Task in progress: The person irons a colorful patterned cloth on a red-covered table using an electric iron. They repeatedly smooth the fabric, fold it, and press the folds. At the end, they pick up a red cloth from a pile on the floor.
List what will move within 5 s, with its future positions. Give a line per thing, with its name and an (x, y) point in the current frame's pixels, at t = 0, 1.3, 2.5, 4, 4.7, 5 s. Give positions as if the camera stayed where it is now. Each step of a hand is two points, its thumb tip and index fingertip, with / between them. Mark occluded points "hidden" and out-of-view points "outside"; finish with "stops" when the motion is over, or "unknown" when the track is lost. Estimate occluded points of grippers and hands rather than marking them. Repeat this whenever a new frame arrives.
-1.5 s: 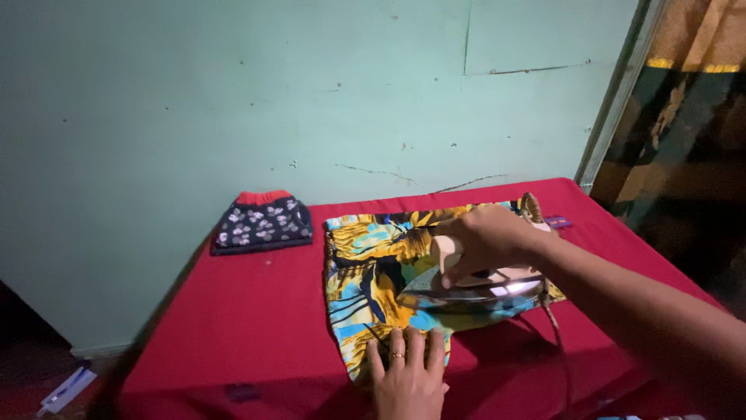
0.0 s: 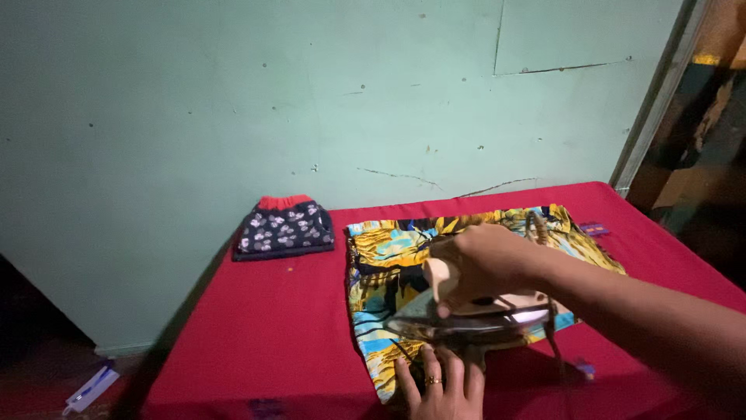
cream electric iron: (478, 309) (568, 264) (647, 179) (686, 185) (553, 255) (538, 266)
yellow and blue patterned garment: (434, 280) (459, 287) (463, 260) (450, 257) stops
left hand: (472, 378)/(461, 365) (412, 376)/(420, 359) (460, 229)/(459, 228) (641, 293)/(632, 274) (417, 272)/(415, 253) (422, 277)/(415, 251)
right hand: (444, 316)/(440, 277) (520, 255)/(534, 225) (655, 141)/(679, 141) (692, 153)/(732, 158) (517, 256)/(510, 218) (499, 277)/(497, 241)

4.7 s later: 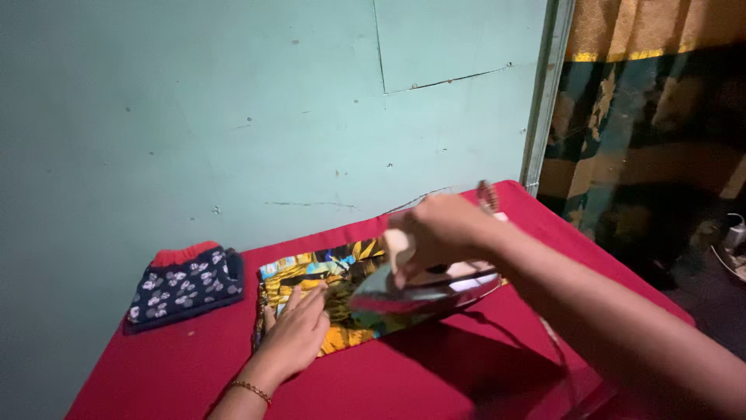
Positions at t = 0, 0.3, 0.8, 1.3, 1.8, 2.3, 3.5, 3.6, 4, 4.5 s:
cream electric iron: (437, 278) (428, 290) (485, 275) (440, 290) (395, 304) (413, 301) (410, 307) (400, 309) (374, 322) (341, 332)
left hand: (322, 313)/(323, 290) (328, 317)/(323, 288) (331, 318)/(324, 289) (328, 317)/(323, 288) (305, 321)/(313, 293) (320, 321)/(315, 291) (310, 329)/(300, 296) (303, 336)/(295, 296) (261, 367)/(276, 299) (256, 370)/(261, 302)
right hand: (401, 286)/(395, 245) (389, 310)/(389, 269) (459, 282)/(454, 247) (409, 302)/(386, 255) (362, 323)/(357, 273) (380, 316)/(364, 264) (371, 325)/(373, 275) (358, 328)/(356, 273) (334, 341)/(332, 288) (302, 353)/(310, 296)

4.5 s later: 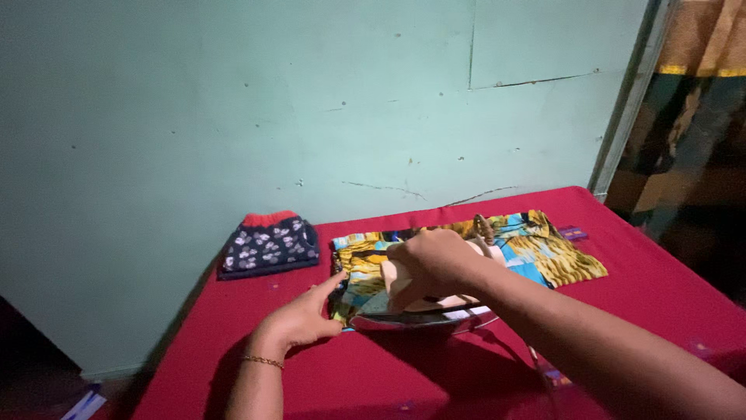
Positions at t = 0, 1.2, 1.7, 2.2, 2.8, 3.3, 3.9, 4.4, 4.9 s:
cream electric iron: (431, 303) (426, 274) (420, 267) (420, 270) (432, 267) (480, 290) (547, 283) (555, 278) (624, 188)
left hand: (342, 328)/(346, 270) (443, 374)/(401, 331) (442, 375)/(402, 330) (440, 375)/(401, 331) (435, 373)/(399, 326) (406, 263)/(400, 247) (422, 292)/(406, 260) stops
right hand: (397, 316)/(401, 268) (385, 272)/(394, 240) (382, 264)/(395, 234) (382, 265)/(393, 235) (394, 260)/(405, 233) (446, 296)/(448, 260) (518, 281)/(517, 247) (519, 270)/(526, 239) (631, 143)/(643, 144)

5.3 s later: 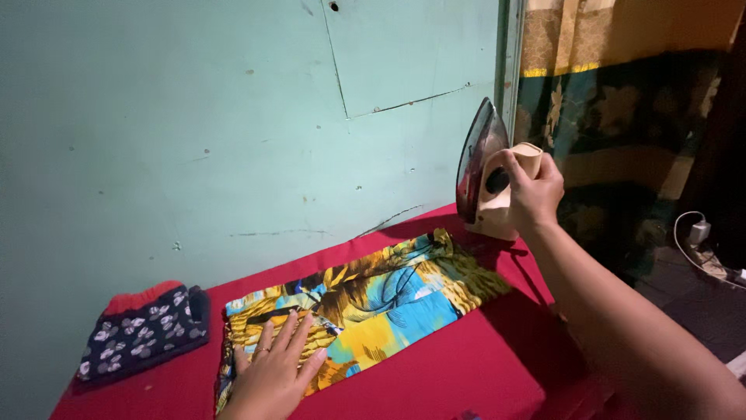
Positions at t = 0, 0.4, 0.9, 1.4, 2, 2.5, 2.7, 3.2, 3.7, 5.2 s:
cream electric iron: (492, 184) (491, 195) (494, 195) (494, 195) (494, 195) (494, 195) (494, 195) (494, 195) (498, 195) (410, 287)
yellow and blue patterned garment: (361, 313) (361, 313) (361, 313) (360, 315) (332, 330) stops
left hand: (322, 352)/(304, 317) (339, 294)/(328, 274) (431, 240)/(431, 238) (442, 238)/(445, 229) (350, 246)/(358, 240) (313, 278)/(327, 280) (353, 288)/(348, 262) (371, 323)/(341, 273) (369, 348)/(336, 283) (347, 351)/(331, 298)
right hand: (507, 155)/(516, 158) (509, 177)/(514, 179) (509, 238)/(518, 223) (483, 290)/(500, 274) (397, 307)/(392, 284) (343, 364)/(344, 334) (359, 333)/(363, 294) (447, 241)/(457, 205) (519, 190)/(564, 153) (401, 259)/(390, 238)

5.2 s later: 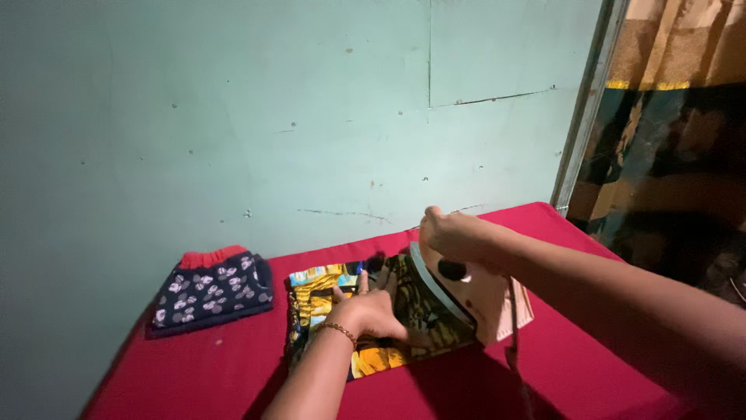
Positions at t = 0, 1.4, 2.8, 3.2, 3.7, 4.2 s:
cream electric iron: (471, 287) (469, 298) (492, 300) (456, 312) (438, 295) (469, 322)
left hand: (405, 340)/(388, 286) (410, 320)/(389, 281) (398, 304)/(383, 274) (353, 289)/(373, 260) (387, 302)/(375, 275) (348, 301)/(370, 270)
right hand: (471, 257)/(462, 234) (443, 272)/(437, 245) (498, 266)/(483, 245) (445, 277)/(444, 253) (408, 254)/(417, 231) (437, 275)/(430, 235)

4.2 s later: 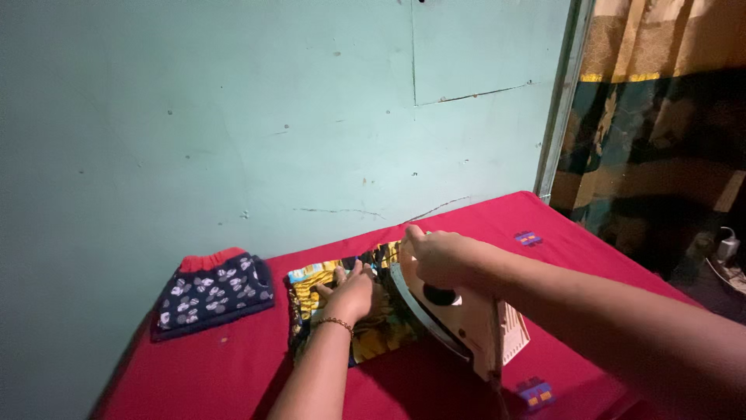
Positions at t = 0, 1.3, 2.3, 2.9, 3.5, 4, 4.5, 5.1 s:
cream electric iron: (460, 309) (472, 288) (479, 296) (454, 270) (483, 300) (445, 278) (468, 298) (375, 290)
left hand: (345, 295)/(365, 266) (397, 283)/(380, 261) (408, 294)/(379, 270) (403, 323)/(375, 306) (400, 321)/(375, 267) (403, 315)/(378, 270) (332, 285)/(323, 268) (303, 264)/(299, 253)
right hand: (428, 266)/(420, 229) (457, 256)/(454, 243) (450, 254)/(449, 231) (430, 229)/(433, 204) (448, 260)/(437, 227) (425, 245)/(427, 230) (451, 268)/(448, 249) (345, 254)/(351, 243)

